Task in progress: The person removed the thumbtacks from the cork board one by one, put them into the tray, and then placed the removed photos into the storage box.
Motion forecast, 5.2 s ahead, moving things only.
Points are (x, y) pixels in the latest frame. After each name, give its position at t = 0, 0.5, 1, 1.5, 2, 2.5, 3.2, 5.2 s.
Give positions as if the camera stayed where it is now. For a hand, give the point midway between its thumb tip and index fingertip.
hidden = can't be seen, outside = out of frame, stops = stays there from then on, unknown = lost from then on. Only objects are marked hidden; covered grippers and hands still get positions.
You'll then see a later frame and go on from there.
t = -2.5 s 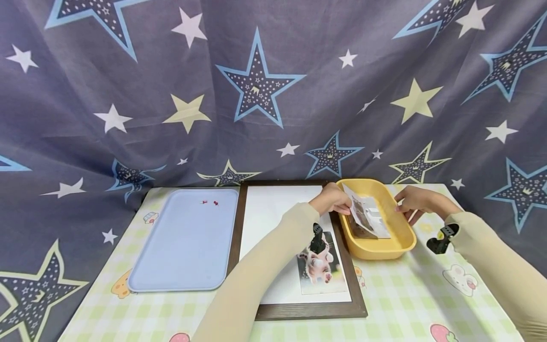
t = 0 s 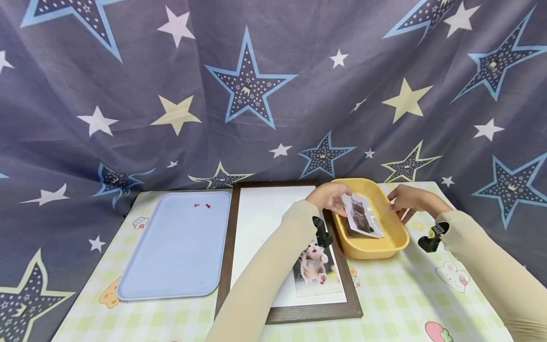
left hand: (339, 198) (339, 199) (339, 199) (338, 198) (338, 198) (338, 199) (339, 201) (304, 212)

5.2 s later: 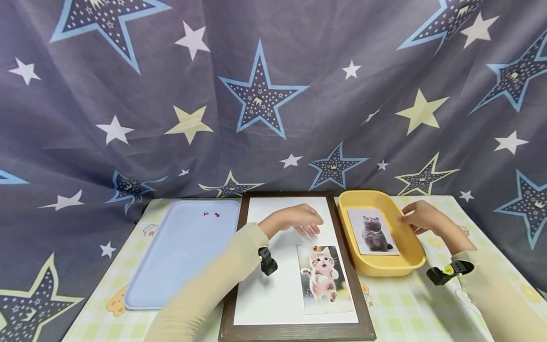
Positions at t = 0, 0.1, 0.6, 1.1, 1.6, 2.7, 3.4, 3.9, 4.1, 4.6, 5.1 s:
left hand: (314, 223) (311, 224) (306, 228) (307, 235) (309, 242) (309, 248) stops
right hand: (393, 215) (392, 211) (367, 196) (328, 213) (311, 251) (310, 278) stops

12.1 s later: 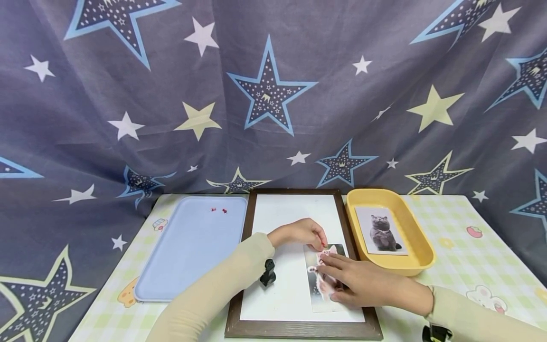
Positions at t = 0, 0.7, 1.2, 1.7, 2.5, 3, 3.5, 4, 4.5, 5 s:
red thumbtack: (324, 246) (323, 246) (324, 247) (323, 246) (323, 242) (324, 242) (327, 238) (321, 228) (306, 219) (291, 213)
left hand: (314, 247) (314, 247) (314, 247) (316, 246) (316, 242) (317, 241) (321, 235) (315, 223) (300, 214) (287, 209)

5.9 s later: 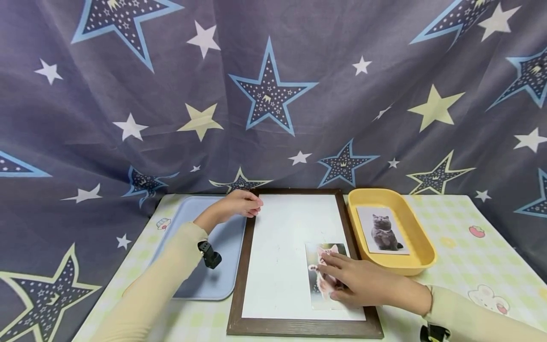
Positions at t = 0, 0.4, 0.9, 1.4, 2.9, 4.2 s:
red thumbtack: (259, 208) (247, 208) (231, 207) (218, 208) (210, 216) (211, 217)
left hand: (255, 204) (244, 203) (229, 202) (216, 203) (209, 211) (209, 214)

